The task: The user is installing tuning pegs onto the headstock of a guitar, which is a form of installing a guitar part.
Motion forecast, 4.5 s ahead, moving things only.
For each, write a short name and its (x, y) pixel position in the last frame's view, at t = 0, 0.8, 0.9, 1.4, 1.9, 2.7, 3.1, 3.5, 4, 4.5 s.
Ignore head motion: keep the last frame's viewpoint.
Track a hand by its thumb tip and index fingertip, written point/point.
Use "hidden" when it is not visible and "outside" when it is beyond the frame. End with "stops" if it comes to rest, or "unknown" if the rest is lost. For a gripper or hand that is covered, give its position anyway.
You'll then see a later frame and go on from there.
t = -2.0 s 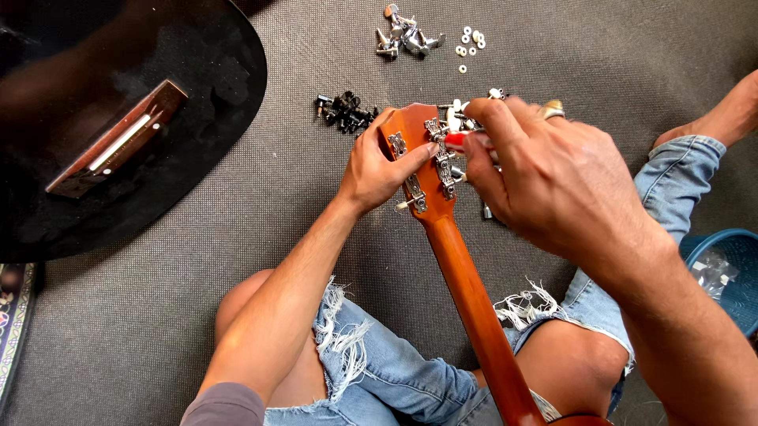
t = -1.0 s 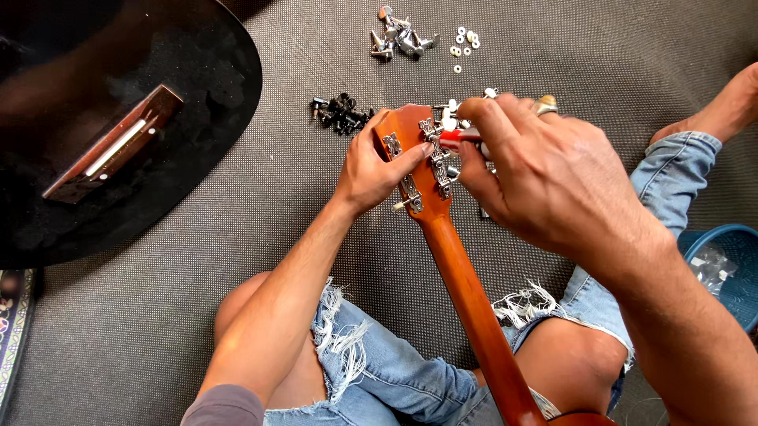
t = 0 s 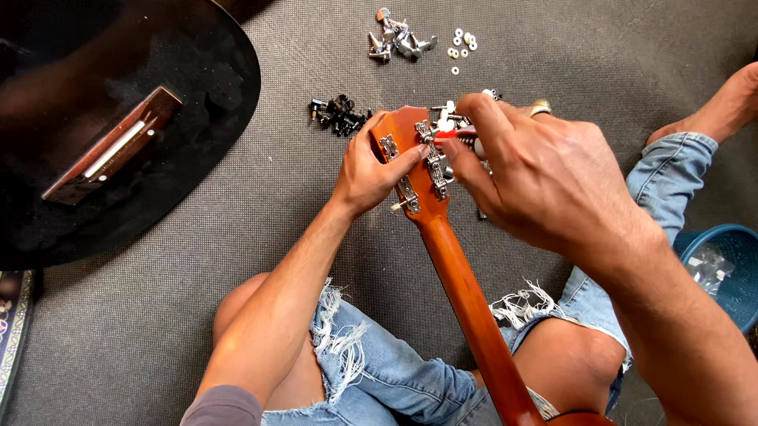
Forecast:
flag-patterned screwdriver: (463, 138) (458, 142) (460, 141) (468, 139) (462, 140) (460, 138) (472, 139) (460, 149) (466, 143) (543, 226)
right hand: (450, 143)/(474, 121) (450, 141)/(488, 143) (446, 149)/(488, 142) (460, 143)/(493, 121) (458, 160)/(475, 136) (448, 142)/(476, 130) (470, 158)/(482, 127) (449, 162)/(477, 147) (446, 148)/(493, 143) (548, 238)/(537, 218)

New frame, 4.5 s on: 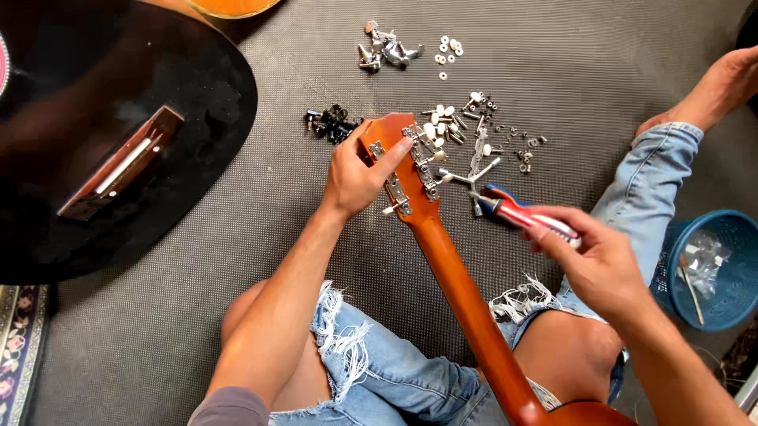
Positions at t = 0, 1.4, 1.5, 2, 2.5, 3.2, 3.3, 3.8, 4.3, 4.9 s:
orange-brown guitar: (468, 298) (481, 304) (481, 305) (480, 305) (474, 302) (475, 304) (474, 306) (479, 305) (472, 294) (490, 291)
flag-patterned screwdriver: (529, 220) (504, 233) (505, 233) (505, 232) (506, 231) (505, 225) (502, 225) (438, 252) stops
white-knobbed tuning peg: hidden hidden hidden hidden hidden hidden hidden hidden (455, 129) (506, 132)
left hand: (406, 144)/(403, 128) (424, 173)/(442, 156) (424, 172)/(444, 153) (419, 164)/(442, 155) (400, 141)/(436, 133) (373, 126)/(418, 119) (370, 134)/(403, 130) (368, 128)/(402, 122) (375, 129)/(405, 118) (409, 154)/(385, 100)
right hand: (536, 232)/(525, 213) (489, 241)/(486, 226) (488, 241)/(485, 226) (489, 239)/(486, 226) (489, 239)/(487, 222) (496, 239)/(495, 217) (495, 242)/(493, 214) (499, 210)/(494, 191) (459, 142)/(458, 129) (508, 142)/(520, 112)

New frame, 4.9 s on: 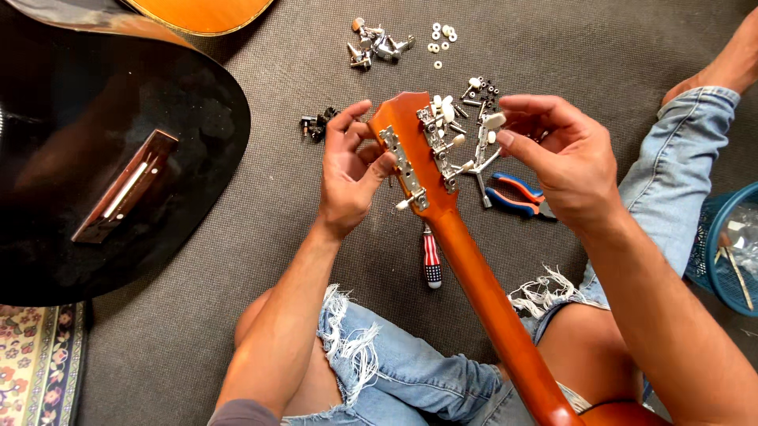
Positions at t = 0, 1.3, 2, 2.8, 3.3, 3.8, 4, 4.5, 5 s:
white-knobbed tuning peg: (494, 123) (404, 169) stops
left hand: (392, 156)/(364, 103) (400, 181)/(399, 167) (404, 178)/(396, 164) (408, 176)/(400, 160) (408, 175)/(401, 161) (408, 178)/(400, 159) (410, 176)/(401, 162) (407, 177)/(402, 157) (399, 178)/(403, 161)
right hand: (497, 134)/(507, 101) (421, 165)/(424, 145) (423, 163)/(421, 153) (420, 163)/(418, 153) (428, 157)/(419, 152) (429, 154)/(417, 153) (427, 157)/(417, 155) (434, 152)/(415, 152) (435, 150)/(416, 151)

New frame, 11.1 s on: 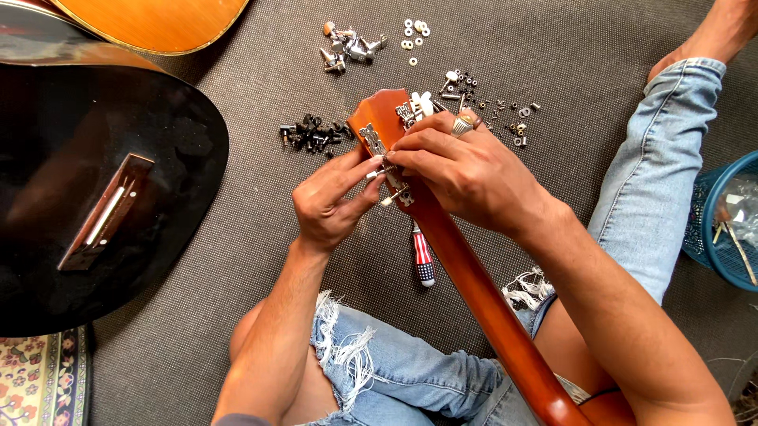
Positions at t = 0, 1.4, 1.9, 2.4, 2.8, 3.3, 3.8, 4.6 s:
orange-brown guitar: (482, 296) (469, 296) (465, 294) (463, 285) stops
white-knobbed tuning peg: (380, 172) (455, 122) hidden hidden hidden hidden hidden hidden
white-knobbed tuning peg: hidden hidden (422, 120) (434, 83) (367, 170) (362, 176) stops
left hand: (383, 177)/(381, 162) (345, 156)/(313, 142) (344, 158)/(314, 139) (354, 160)/(350, 155) (368, 188)/(364, 165) (360, 186)/(353, 174) stops
right hand: (402, 158)/(397, 161) (457, 126)/(458, 121) (418, 129)/(425, 118) (442, 82)/(437, 75) (373, 172)/(361, 160) (383, 171)/(387, 152) (380, 171)/(382, 154) (375, 163)/(377, 160)

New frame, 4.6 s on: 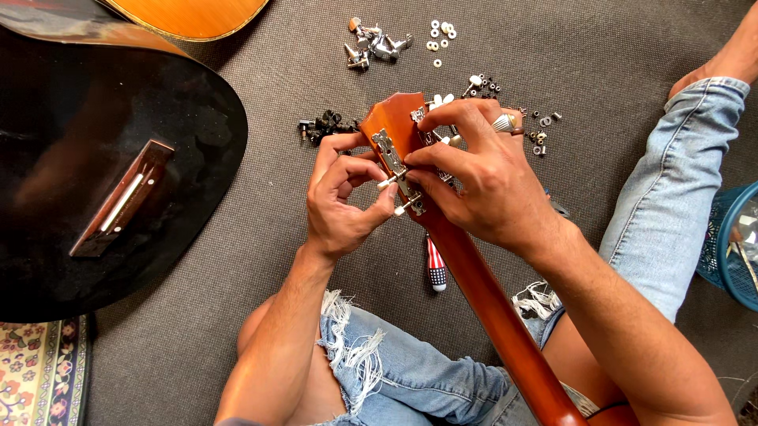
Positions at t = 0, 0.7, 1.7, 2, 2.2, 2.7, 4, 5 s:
orange-brown guitar: (489, 292) (491, 293) (504, 300) (509, 306) (501, 305) (505, 308) (507, 303) (496, 293)
small metal tuner part: hidden hidden hidden hidden hidden hidden (526, 112) (452, 172)
left hand: (395, 187)/(382, 177) (399, 185)/(395, 166) (401, 174)/(397, 163) (405, 173)/(401, 164) (399, 175)/(395, 167) (402, 174)/(395, 164) (402, 171)/(399, 164) (407, 176)/(402, 165)
right hand: (411, 165)/(413, 162) (417, 161)/(419, 163) (523, 174)/(525, 167) (521, 175)/(522, 167) (520, 170)/(522, 165) (514, 171)/(518, 165) (528, 110)/(527, 102) (455, 179)/(451, 163)

